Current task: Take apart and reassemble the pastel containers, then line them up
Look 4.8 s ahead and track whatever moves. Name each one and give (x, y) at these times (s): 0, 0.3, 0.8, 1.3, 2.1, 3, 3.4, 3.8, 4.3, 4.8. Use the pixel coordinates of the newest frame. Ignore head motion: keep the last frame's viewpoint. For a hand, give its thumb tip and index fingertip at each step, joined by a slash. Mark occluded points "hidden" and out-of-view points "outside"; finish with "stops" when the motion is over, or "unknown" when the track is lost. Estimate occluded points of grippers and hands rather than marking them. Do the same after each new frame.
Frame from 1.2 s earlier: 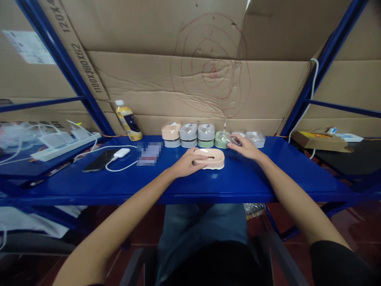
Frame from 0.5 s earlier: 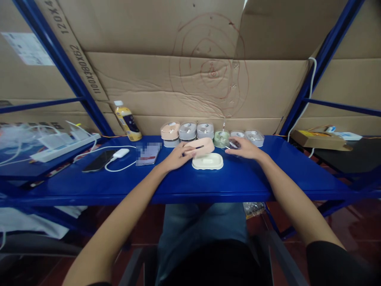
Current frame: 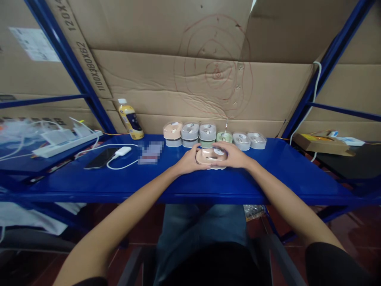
peach soap box: (210, 158) (209, 158) (211, 160) (212, 160) (212, 161) (215, 160) (215, 161) (216, 160) (257, 128) (259, 133)
clear plastic lid: (213, 153) (211, 154) (212, 157) (213, 158) (214, 158) (218, 153) (216, 157) (216, 155) (258, 124) hidden
left hand: (211, 168)/(204, 145) (211, 169)/(204, 143) (212, 171)/(207, 144) (210, 175)/(207, 146) (211, 175)/(207, 145) (210, 175)/(209, 146) (208, 174)/(207, 145) (206, 170)/(204, 143) (205, 157)/(201, 141) (205, 158)/(201, 143)
right hand: (213, 165)/(210, 146) (208, 168)/(203, 148) (210, 170)/(205, 152) (212, 171)/(206, 151) (212, 172)/(205, 152) (216, 167)/(207, 149) (213, 171)/(206, 151) (220, 172)/(212, 147) (251, 132)/(267, 126) (234, 132)/(241, 123)

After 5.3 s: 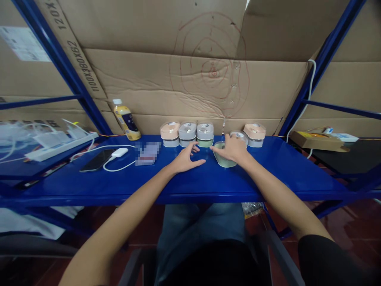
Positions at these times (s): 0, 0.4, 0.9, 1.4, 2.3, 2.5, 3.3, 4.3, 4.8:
green soap box: (224, 155) (208, 160) (211, 155) (200, 148) (207, 160) (209, 159) (219, 139) stops
grey soap box: (205, 131) (205, 131) (205, 131) (205, 131) (205, 131) (205, 131) (205, 131) (206, 158) (208, 161)
clear plastic lid: hidden (206, 154) (230, 138) (227, 143) (207, 157) (209, 156) hidden hidden hidden
clear plastic lid: hidden hidden hidden hidden hidden hidden hidden (206, 153) (213, 150)
left hand: (205, 162)/(200, 144) (206, 173)/(205, 144) (204, 161)/(206, 156) (195, 154)/(194, 151) (205, 171)/(202, 143) (203, 167)/(201, 143) (200, 160)/(199, 148) (200, 166)/(201, 146) (208, 173)/(205, 147)
right hand: (210, 149)/(222, 140) (206, 171)/(202, 146) (223, 142)/(227, 134) (222, 146)/(225, 145) (203, 170)/(201, 150) unknown

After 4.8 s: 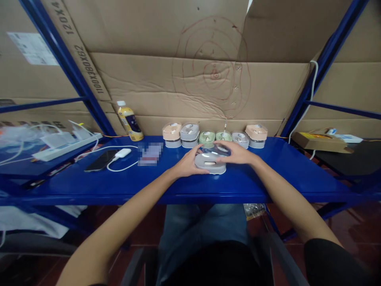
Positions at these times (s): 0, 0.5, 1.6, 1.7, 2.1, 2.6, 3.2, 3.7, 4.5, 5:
grey soap box: (210, 162) (201, 149) (211, 163) (212, 162) (210, 161) (209, 161) (216, 150) (239, 132) stops
green soap box: (207, 138) (207, 138) (207, 138) (207, 138) (207, 138) (207, 138) (207, 138) (207, 138) (205, 145) (214, 166)
clear plastic lid: (215, 151) (232, 142) (221, 151) (213, 157) (211, 158) (210, 158) (218, 147) hidden hidden hidden
left hand: (210, 173)/(207, 147) (198, 152)/(196, 152) (209, 175)/(209, 152) (210, 175)/(207, 147) (210, 175)/(209, 151) (210, 174)/(209, 151) (204, 160)/(199, 142) (201, 156)/(199, 146) (201, 155)/(196, 145) (206, 176)/(205, 143)
right hand: (216, 162)/(211, 144) (226, 149)/(226, 140) (219, 162)/(216, 144) (214, 169)/(209, 149) (208, 172)/(205, 151) (207, 171)/(205, 151) (220, 161)/(217, 140) (232, 134)/(243, 127) (200, 154)/(204, 144) (200, 168)/(199, 146)

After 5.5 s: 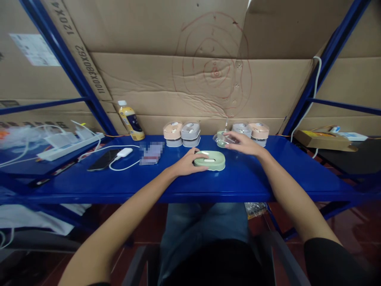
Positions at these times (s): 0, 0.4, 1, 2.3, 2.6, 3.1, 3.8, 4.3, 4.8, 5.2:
green soap box: (210, 160) (202, 146) (211, 158) (217, 135) (220, 131) (221, 131) (225, 132) stops
grey soap box: (191, 131) (191, 131) (191, 131) (191, 131) (191, 131) (192, 130) (212, 162) (211, 162) (196, 145) (208, 156)
clear plastic lid: (224, 139) (231, 140) (235, 138) (219, 131) hidden hidden hidden hidden hidden hidden
clear plastic lid: hidden hidden hidden hidden hidden hidden (213, 158) (228, 139) (232, 145) (233, 140)
left hand: (207, 170)/(209, 155) (199, 153)/(200, 150) (206, 165)/(208, 154) (203, 156)/(198, 140) (200, 151)/(198, 140) (200, 138)/(197, 126) (209, 177)/(215, 154) (207, 172)/(210, 158) (192, 151)/(193, 151) (201, 161)/(204, 157)
right hand: (224, 148)/(220, 137) (228, 145)/(227, 138) (229, 141)/(229, 134) (216, 146)/(219, 128) (211, 132)/(222, 121) (213, 131)/(221, 123) (215, 172)/(208, 150) (226, 144)/(224, 141) (225, 147)/(227, 145) (228, 137)/(226, 141)

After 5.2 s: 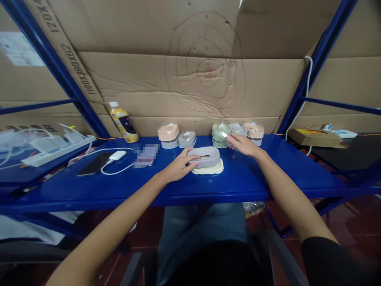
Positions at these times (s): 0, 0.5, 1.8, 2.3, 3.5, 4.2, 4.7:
grey soap box: (204, 156) (206, 161) (207, 141) stops
grey soap box: (187, 139) (187, 139) (187, 139) (190, 139) (212, 162) (211, 162) (208, 163)
clear plastic lid: (230, 140) (207, 156) hidden hidden hidden hidden hidden
clear plastic lid: hidden hidden hidden hidden (228, 138) (228, 139) (210, 157)
left hand: (198, 163)/(201, 158) (206, 172)/(198, 147) (207, 149)/(205, 141) (198, 153)/(192, 141) (204, 169)/(209, 163) (206, 171)/(210, 163) (206, 177)/(201, 149)
right hand: (224, 138)/(222, 141) (207, 168)/(205, 149) (221, 141)/(221, 138) (220, 142)/(221, 142) (222, 142)/(224, 134) (223, 138)/(222, 135) (211, 172)/(203, 151)

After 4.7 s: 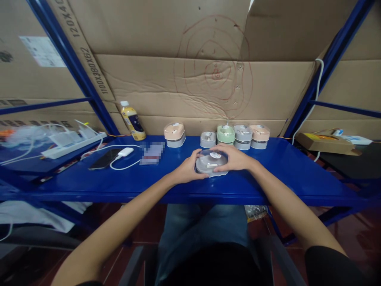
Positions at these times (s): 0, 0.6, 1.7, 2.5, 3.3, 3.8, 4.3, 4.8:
grey soap box: (211, 163) (210, 165) (210, 132) stops
peach soap box: (174, 131) (174, 131) (174, 131) (172, 127) (210, 163) (199, 149) (205, 156) (208, 161)
clear plastic lid: hidden hidden hidden hidden (216, 150) (233, 143) (235, 144) (211, 155)
left hand: (209, 177)/(205, 149) (208, 179)/(208, 152) (214, 132)/(200, 127) (180, 131)/(167, 123) (207, 174)/(209, 148) (195, 155)/(196, 152) (200, 163)/(203, 155) (207, 171)/(204, 149)
right hand: (214, 172)/(207, 151) (211, 175)/(202, 154) (258, 122)/(248, 129) (253, 124)/(247, 131) (217, 164)/(213, 143) (226, 150)/(229, 139) (226, 148)/(228, 142) (212, 168)/(207, 145)

